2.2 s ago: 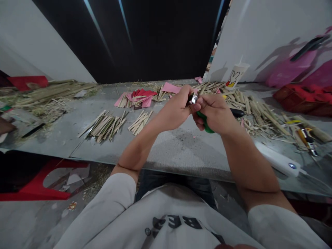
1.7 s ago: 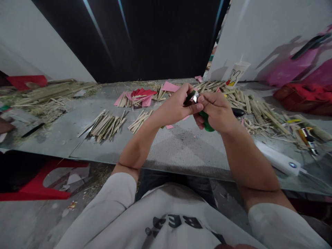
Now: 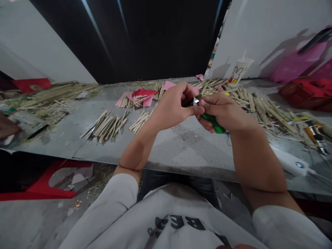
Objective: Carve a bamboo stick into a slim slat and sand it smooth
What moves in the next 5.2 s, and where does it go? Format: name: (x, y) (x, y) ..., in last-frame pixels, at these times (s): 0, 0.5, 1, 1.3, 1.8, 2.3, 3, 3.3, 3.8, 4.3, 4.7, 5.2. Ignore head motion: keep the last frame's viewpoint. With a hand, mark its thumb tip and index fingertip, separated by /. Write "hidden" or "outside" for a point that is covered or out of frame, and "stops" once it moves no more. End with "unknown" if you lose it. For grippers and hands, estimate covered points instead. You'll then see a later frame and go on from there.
green utility knife: (207, 117) (204, 117) (212, 108) (216, 101) (218, 97) (209, 111) (210, 118) (209, 118) (209, 119) (209, 118) (209, 118) (204, 117)
bamboo stick: (188, 103) (186, 102) (188, 96) (186, 109) (189, 102) (187, 97) (187, 101) (187, 102) (187, 105) (186, 102) (186, 103) (185, 100)
left hand: (213, 108)/(190, 101) (207, 107)/(184, 101) (195, 100)/(191, 93) (192, 111)/(200, 96) (200, 101)/(193, 98) (195, 97)/(191, 95) (205, 107)/(190, 99) (208, 109)/(191, 101) (207, 111)/(190, 102) (199, 105)/(187, 101) (211, 107)/(190, 101) (202, 101)/(185, 98)
right hand: (191, 102)/(201, 117) (187, 101)/(200, 115) (197, 86)/(203, 101) (192, 93)/(203, 101) (196, 88)/(204, 95) (195, 92)/(201, 108) (195, 106)/(201, 120) (195, 106)/(201, 118) (190, 108)/(199, 118) (187, 102)/(196, 117) (190, 102)/(199, 118) (187, 97)/(197, 112)

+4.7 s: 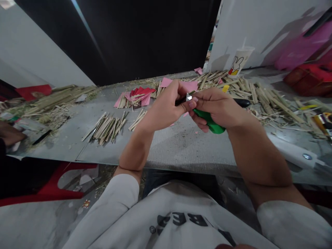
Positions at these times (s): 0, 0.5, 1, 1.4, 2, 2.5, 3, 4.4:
left hand: (206, 103)/(184, 98) (197, 97)/(179, 95) (200, 102)/(183, 98) (193, 96)/(178, 96) (201, 104)/(184, 99) (202, 99)/(179, 98) (208, 111)/(186, 103) (202, 104)/(182, 98)
right hand: (183, 99)/(194, 115) (181, 94)/(193, 109) (183, 104)/(195, 116) (182, 97)/(191, 110) (184, 104)/(198, 116) (183, 95)/(195, 113) (184, 113)/(201, 120) (183, 109)/(196, 113)

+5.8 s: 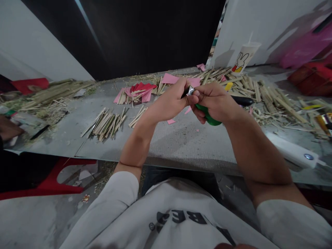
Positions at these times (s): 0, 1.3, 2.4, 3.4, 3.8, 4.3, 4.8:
green utility knife: (203, 109) (203, 109) (203, 110) (216, 90) (211, 107) (211, 109) (207, 106)
bamboo stick: (185, 93) (186, 92) (186, 93) (194, 86) (192, 86) (192, 95) (189, 91)
left hand: (205, 97)/(184, 94) (196, 95)/(187, 92) (197, 96)/(188, 91) (192, 91)/(191, 100) (192, 91)/(192, 100) (216, 101)/(193, 102) (214, 92)/(191, 102)
right hand: (185, 94)/(197, 106) (184, 99)/(197, 106) (183, 97)/(196, 107) (211, 60)/(211, 83) (196, 91)/(201, 106) (192, 97)/(207, 108) (189, 93)/(204, 103)

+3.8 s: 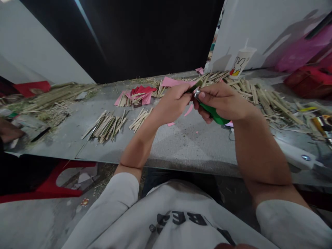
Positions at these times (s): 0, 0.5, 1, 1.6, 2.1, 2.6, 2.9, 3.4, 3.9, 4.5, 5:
bamboo stick: (191, 90) (190, 98) (188, 94) (187, 94) (188, 94) stops
left hand: (190, 95)/(190, 102) (213, 104)/(191, 105) (212, 96)/(190, 105) (211, 98)/(188, 106) (213, 103)/(187, 107) (212, 107)/(187, 109) (214, 103)/(188, 107) (212, 104)/(188, 107) (211, 106)/(187, 107) (209, 102)/(186, 107) (213, 102)/(187, 107)
right hand: (194, 95)/(199, 109) (191, 100)/(205, 111) (188, 97)/(202, 106) (186, 93)/(200, 108) (186, 99)/(200, 111) (186, 100)/(202, 111) (187, 97)/(200, 111) (189, 99)/(202, 111) (189, 99)/(201, 112) (186, 98)/(201, 110) (188, 97)/(201, 110)

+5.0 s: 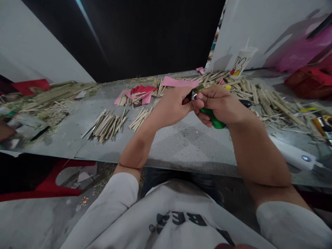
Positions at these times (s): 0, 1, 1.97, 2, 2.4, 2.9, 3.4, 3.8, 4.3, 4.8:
left hand: (214, 102)/(187, 106) (210, 95)/(186, 106) (211, 102)/(187, 107) (210, 102)/(187, 107) (209, 96)/(185, 106) (212, 101)/(187, 108) (210, 94)/(189, 105) (212, 98)/(189, 106) (213, 97)/(190, 106) (212, 93)/(188, 105)
right hand: (188, 96)/(202, 110) (190, 88)/(202, 106) (190, 98)/(204, 110) (190, 98)/(204, 110) (190, 90)/(200, 106) (189, 100)/(205, 110) (190, 90)/(201, 106) (187, 99)/(203, 108) (188, 92)/(200, 106) (189, 88)/(200, 104)

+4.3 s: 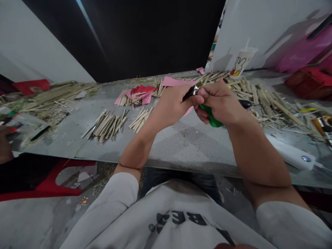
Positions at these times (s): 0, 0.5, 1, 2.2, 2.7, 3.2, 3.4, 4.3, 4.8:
green utility knife: (206, 109) (206, 108) (207, 110) (207, 110) (205, 108) (205, 109) (203, 107) (201, 100) (202, 113)
bamboo stick: (188, 93) (188, 93) (188, 95) (188, 96) (188, 92) (188, 94) (187, 90) (181, 86) (185, 98)
left hand: (213, 97)/(189, 106) (211, 93)/(188, 105) (211, 96)/(189, 107) (210, 97)/(187, 107) (208, 92)/(186, 105) (206, 93)/(185, 106) (206, 90)/(184, 102) (183, 88)/(174, 101) (205, 107)/(183, 109)
right hand: (188, 92)/(200, 106) (188, 89)/(199, 104) (189, 92)/(199, 107) (188, 101)/(200, 109) (188, 89)/(200, 104) (188, 93)/(199, 106) (190, 83)/(199, 102) (189, 84)/(189, 94) (189, 102)/(199, 113)

